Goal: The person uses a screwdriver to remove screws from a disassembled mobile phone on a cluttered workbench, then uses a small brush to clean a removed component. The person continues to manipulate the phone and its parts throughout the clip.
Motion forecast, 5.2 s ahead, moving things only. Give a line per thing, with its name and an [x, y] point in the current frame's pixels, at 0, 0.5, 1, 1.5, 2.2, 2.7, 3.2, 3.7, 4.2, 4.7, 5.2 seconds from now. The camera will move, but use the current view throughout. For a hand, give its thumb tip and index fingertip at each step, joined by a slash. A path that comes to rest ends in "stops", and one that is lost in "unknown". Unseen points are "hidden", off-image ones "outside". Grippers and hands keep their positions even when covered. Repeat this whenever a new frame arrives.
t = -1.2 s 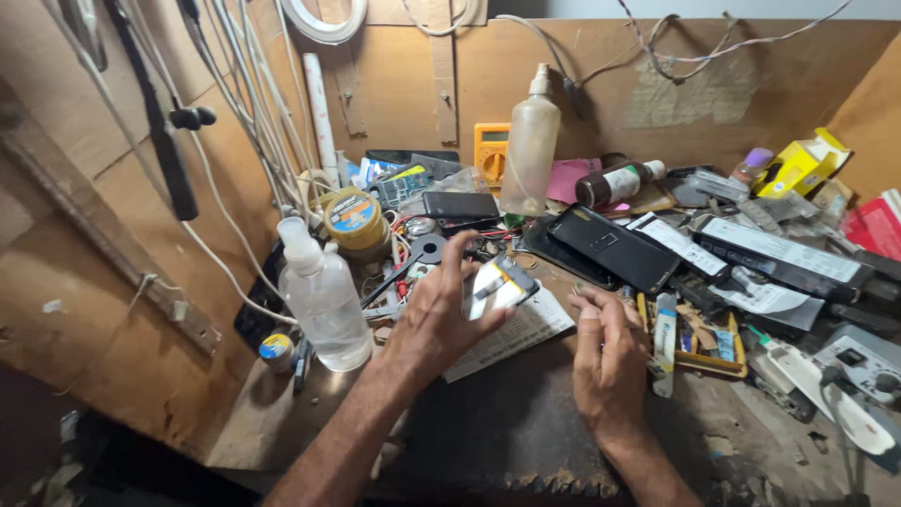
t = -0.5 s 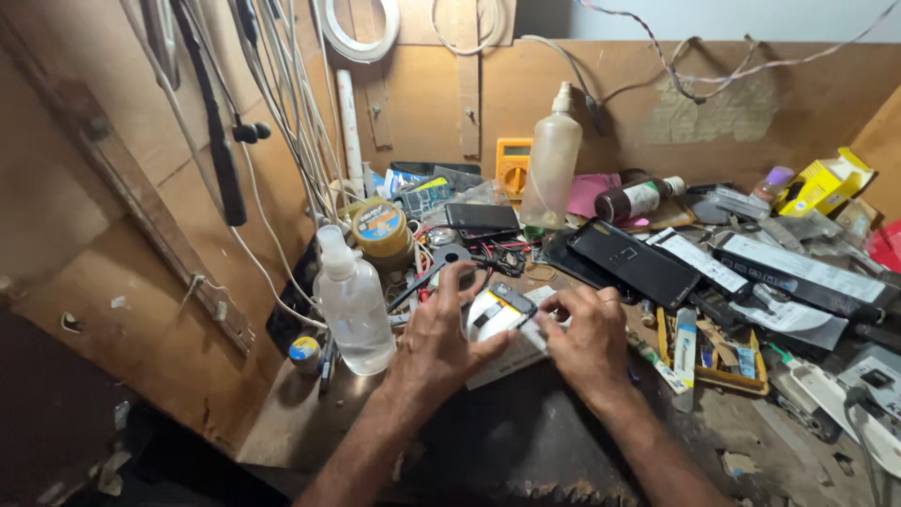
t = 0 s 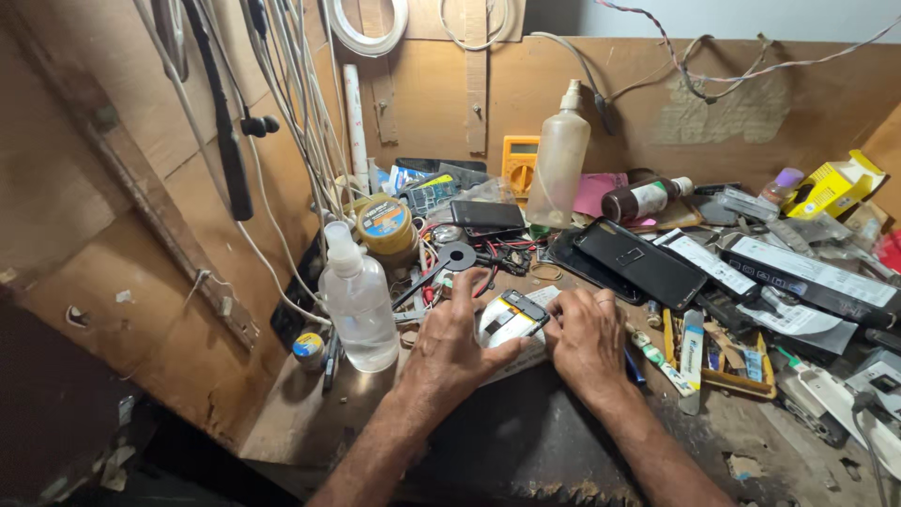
disassembled mobile phone: [493, 331] [494, 334] [503, 333] [502, 346] [493, 368] [491, 371] [494, 372] [495, 372] [495, 367] [495, 362] [505, 334]
left hand: [524, 343]/[486, 269] [524, 345]/[486, 271] [527, 345]/[490, 273] [533, 363]/[495, 284] [527, 302]/[513, 310] [528, 303]/[519, 313] [526, 302]/[520, 313] [529, 305]/[517, 315] [520, 297]/[518, 315] [522, 301]/[515, 314] [530, 361]/[520, 285]
right hand: [548, 319]/[554, 310] [561, 299]/[575, 301] [599, 296]/[599, 298] [543, 310]/[532, 320] [547, 315]/[537, 320] [545, 327]/[542, 324] [552, 321]/[542, 328] [544, 316]/[543, 326] [546, 313]/[542, 325] [549, 310]/[545, 323] [557, 299]/[547, 309]

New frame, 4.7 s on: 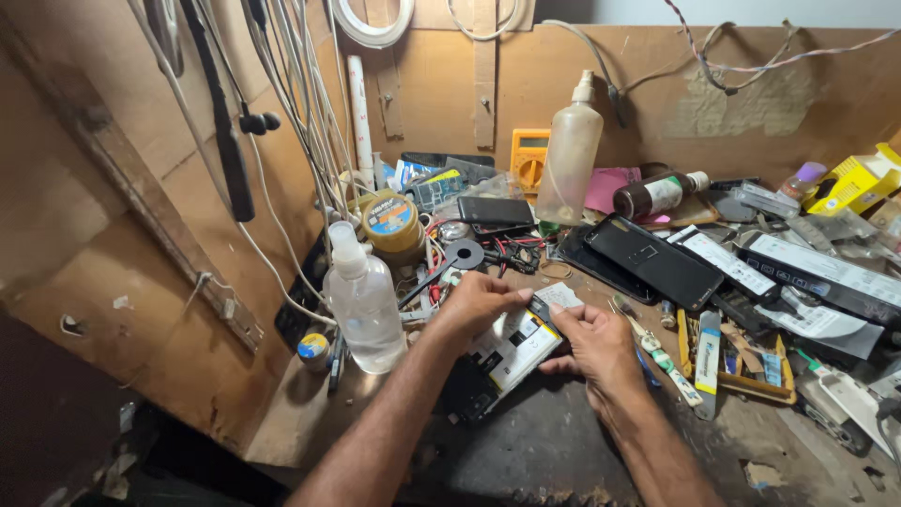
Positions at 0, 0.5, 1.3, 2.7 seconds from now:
disassembled mobile phone: [501, 358] [512, 329] [513, 328] [505, 345]
blue-handled screwdriver: [642, 363] [633, 348] [620, 324] [609, 278]
left hand: [529, 296]/[521, 309] [538, 357]/[528, 280] [531, 360]/[510, 268] [557, 363]/[555, 326]
right hand: [556, 306]/[552, 319] [565, 294]/[555, 304] [633, 329]/[645, 332] [598, 275]/[606, 286]

